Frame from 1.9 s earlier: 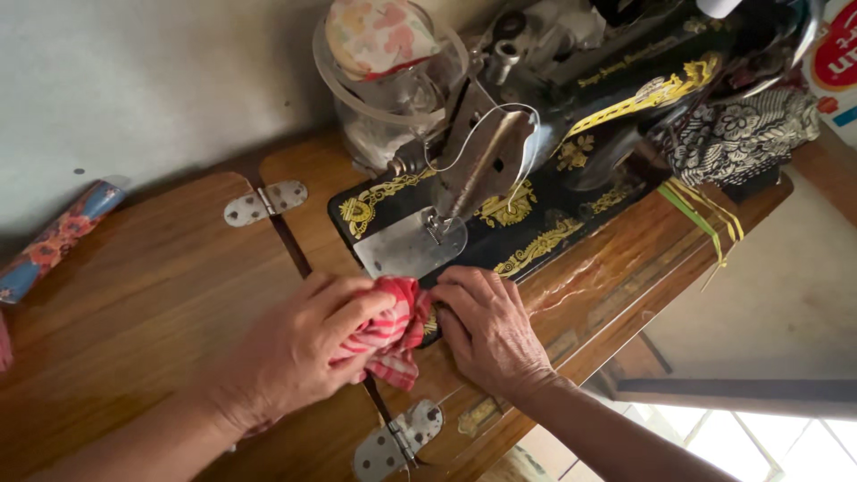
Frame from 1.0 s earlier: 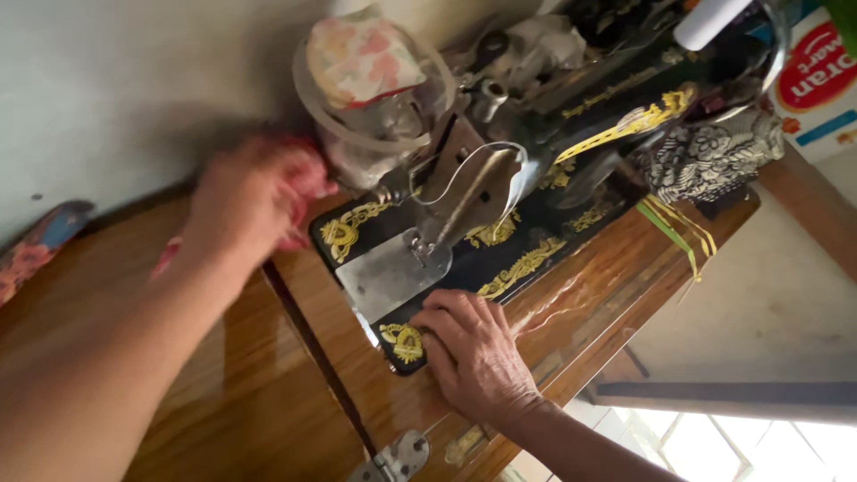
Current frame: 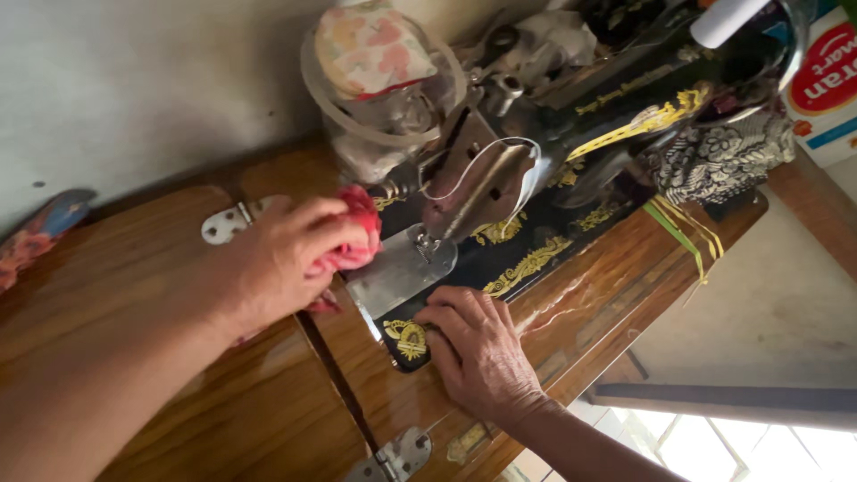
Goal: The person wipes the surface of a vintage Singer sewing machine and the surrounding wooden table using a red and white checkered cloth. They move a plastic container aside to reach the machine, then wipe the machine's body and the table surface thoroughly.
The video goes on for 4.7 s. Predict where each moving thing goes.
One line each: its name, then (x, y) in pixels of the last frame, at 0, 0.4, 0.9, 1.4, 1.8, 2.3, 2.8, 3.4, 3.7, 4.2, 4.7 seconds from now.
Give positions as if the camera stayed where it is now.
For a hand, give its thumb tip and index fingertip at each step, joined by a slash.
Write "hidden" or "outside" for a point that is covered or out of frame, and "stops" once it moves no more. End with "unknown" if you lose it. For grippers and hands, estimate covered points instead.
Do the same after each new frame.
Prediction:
red and white checkered cloth: (345, 238) (292, 234) (213, 294) (176, 294) (118, 262) outside (296, 210) (344, 165) (342, 172) (364, 152) (364, 189)
clear plastic container with odds and ends: (383, 94) (383, 94) (373, 103) (388, 94) (355, 107) (184, 359) (159, 424) (183, 407) stops
left hand: (336, 256)/(360, 241) (293, 231)/(293, 190) (222, 264)/(193, 217) (181, 264)/(147, 217) (114, 229)/(70, 183) outside (303, 215)/(333, 184) (328, 184)/(365, 161) (354, 190)/(369, 170) (358, 178)/(382, 140) (354, 201)/(386, 195)
right hand: (432, 337)/(425, 318) (413, 268)/(414, 221) (340, 172)/(334, 136) (345, 172)/(329, 142) (345, 151)/(318, 165) (307, 471)/(282, 456) outside (358, 311)/(333, 262) (351, 313)/(336, 273) stops

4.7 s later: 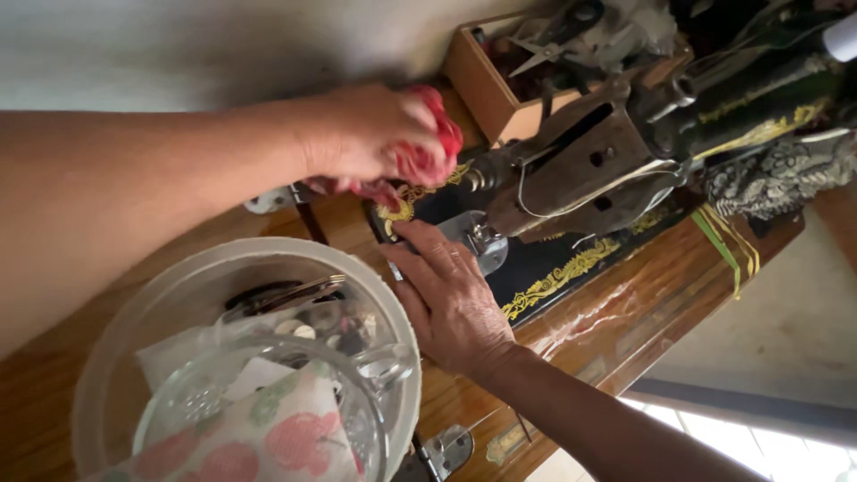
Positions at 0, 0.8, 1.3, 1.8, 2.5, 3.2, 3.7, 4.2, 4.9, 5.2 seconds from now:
red and white checkered cloth: (418, 147) (345, 132) (364, 171) (392, 124) (418, 105) (347, 174) (342, 152) (420, 138) (249, 138) (128, 131)
clear plastic container with odds and ends: (249, 375) (249, 375) (249, 375) (249, 375) (249, 375) (249, 375) (249, 375) (249, 375) (269, 397) (331, 209)
left hand: (404, 159)/(441, 158) (339, 158)/(378, 148) (346, 195)/(384, 168) (395, 156)/(417, 134) (403, 131)/(444, 101) (316, 195)/(363, 182) (346, 163)/(377, 159) (433, 131)/(425, 153) (252, 156)/(255, 83) (165, 117)/(154, 30)
right hand: (401, 287)/(389, 247) (403, 291)/(389, 252) (405, 292)/(393, 253) (406, 286)/(392, 248) (406, 288)/(392, 249) (408, 294)/(394, 257) (404, 293)/(392, 256) (408, 290)/(391, 253) (374, 333)/(351, 298) (420, 238)/(423, 206)

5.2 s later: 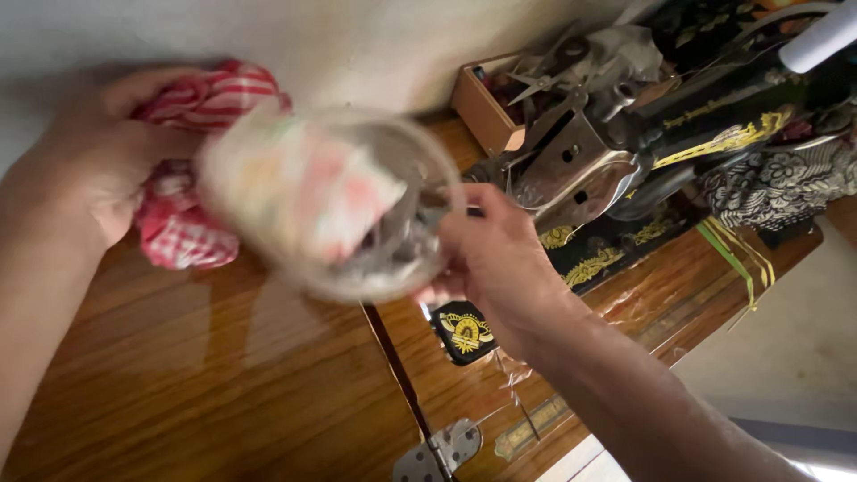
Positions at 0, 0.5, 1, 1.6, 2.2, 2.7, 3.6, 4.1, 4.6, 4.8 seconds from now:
red and white checkered cloth: (194, 154) (296, 200) (380, 178) (322, 158) (382, 222) (385, 234) (396, 348) (418, 368) (483, 329) (448, 375)
clear plastic container with odds and ends: (351, 204) (405, 112) (470, 90) (464, 96) stops
left hand: (223, 142)/(219, 78) (306, 197)/(300, 137) (385, 163)/(397, 92) (327, 188)/(344, 145) (356, 249)/(393, 233) (379, 283)/(396, 226) (325, 294)/(325, 256) (324, 295)/(328, 257) (323, 294)/(325, 257) (365, 297)/(354, 255)
right hand: (425, 230)/(429, 210) (429, 159)/(437, 161) (447, 150)/(431, 147) (423, 317)/(407, 284) (420, 325)/(402, 301) (440, 305)/(435, 270) (420, 349)/(396, 314) (438, 380)/(424, 350) (488, 345)/(492, 296) (477, 382)/(471, 342)

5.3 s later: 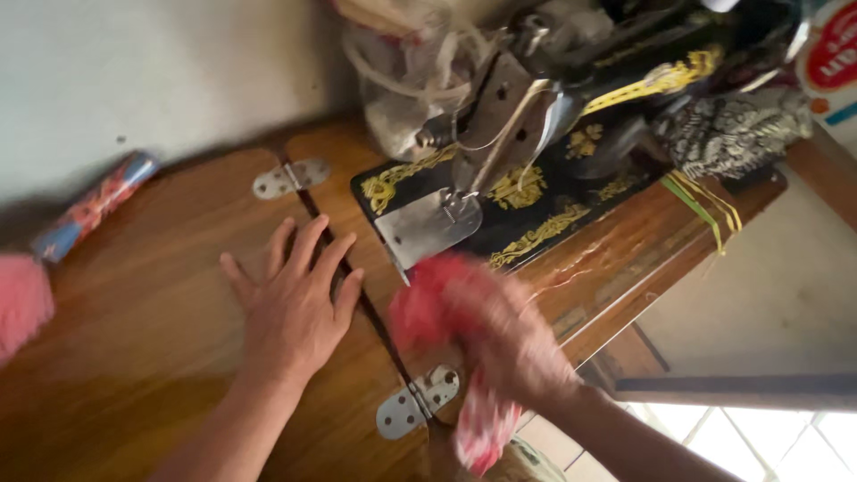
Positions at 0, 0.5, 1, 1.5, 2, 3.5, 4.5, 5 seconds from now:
red and white checkered cloth: (442, 321) (414, 300) (493, 271) (519, 225) (535, 216) (539, 195) (396, 305) (388, 288)
left hand: (356, 278)/(344, 241) (357, 282)/(347, 243) (356, 275)/(344, 239) (352, 277)/(341, 242) (354, 277)/(343, 242) (353, 276)/(341, 238) (365, 297)/(370, 251) (413, 323)/(402, 262)
right hand: (459, 338)/(448, 292) (434, 310)/(409, 271) (512, 265)/(506, 234) (524, 217)/(524, 179) (531, 200)/(534, 157) (536, 210)/(521, 178) (490, 283)/(475, 256) (491, 287)/(480, 263)

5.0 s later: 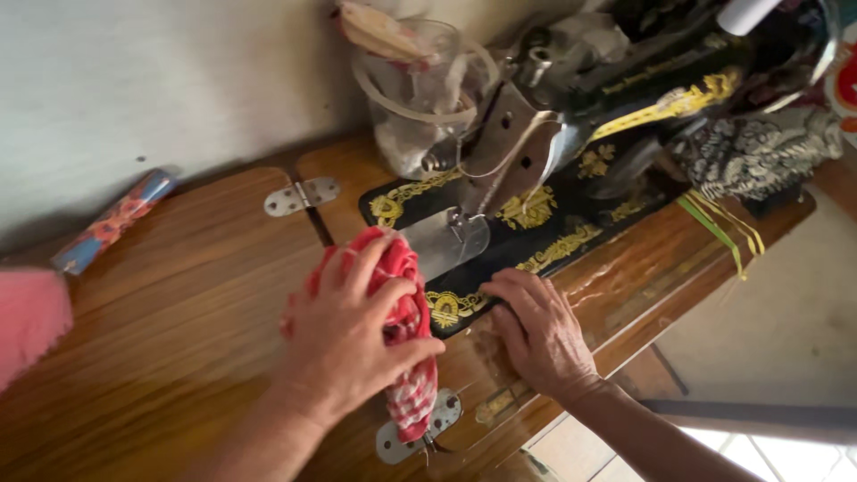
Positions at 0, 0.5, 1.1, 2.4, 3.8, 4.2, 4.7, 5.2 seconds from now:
red and white checkered cloth: (395, 308) (418, 355) (444, 323) (554, 322) (639, 303) (667, 288) (667, 284) (612, 320)
left hand: (418, 345)/(410, 283) (402, 356)/(436, 312) (415, 311)/(420, 298) (500, 333)/(498, 307) (570, 308)/(575, 286) (572, 308)/(579, 289) (573, 306)/(578, 287) (567, 304)/(573, 284)
right hand: (500, 311)/(489, 286) (503, 314)/(495, 288) (462, 372)/(456, 331) (590, 350)/(592, 325) (654, 343)/(667, 323) (669, 324)/(677, 313) (666, 326)/(680, 310) (637, 355)/(644, 335)

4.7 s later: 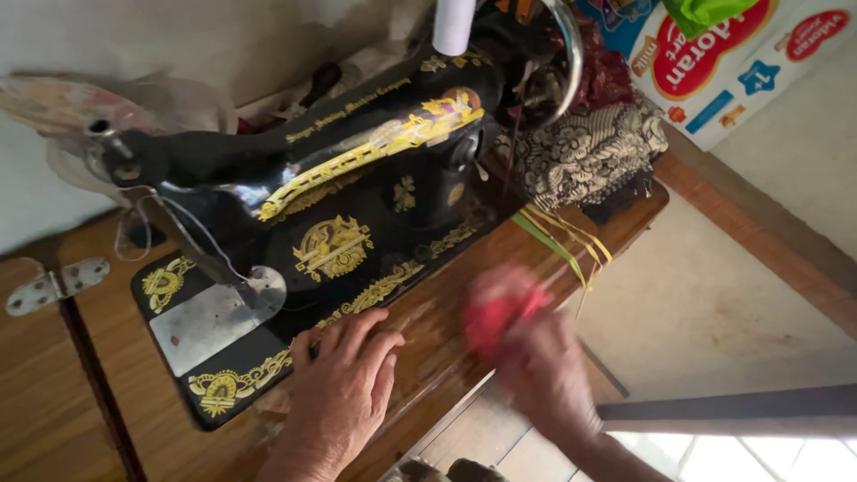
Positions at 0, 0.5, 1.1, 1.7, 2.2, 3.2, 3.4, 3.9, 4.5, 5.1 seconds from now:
red and white checkered cloth: (503, 312) (439, 367) (339, 447) (386, 396) (398, 351) (402, 349) (286, 454) (312, 417) (307, 443) (364, 393)
left hand: (392, 361)/(394, 340) (386, 361)/(389, 337) (259, 356)/(264, 337) (249, 380)/(254, 358) (257, 377)/(260, 359) (261, 380)/(267, 360) (257, 381)/(264, 361) stops
right hand: (513, 356)/(515, 339) (473, 399)/(468, 378) outside/(373, 469) (396, 449)/(389, 425) (396, 406)/(384, 387) (393, 401)/(386, 386) outside (339, 462)/(323, 460) (347, 481)/(334, 468) (385, 442)/(370, 429)

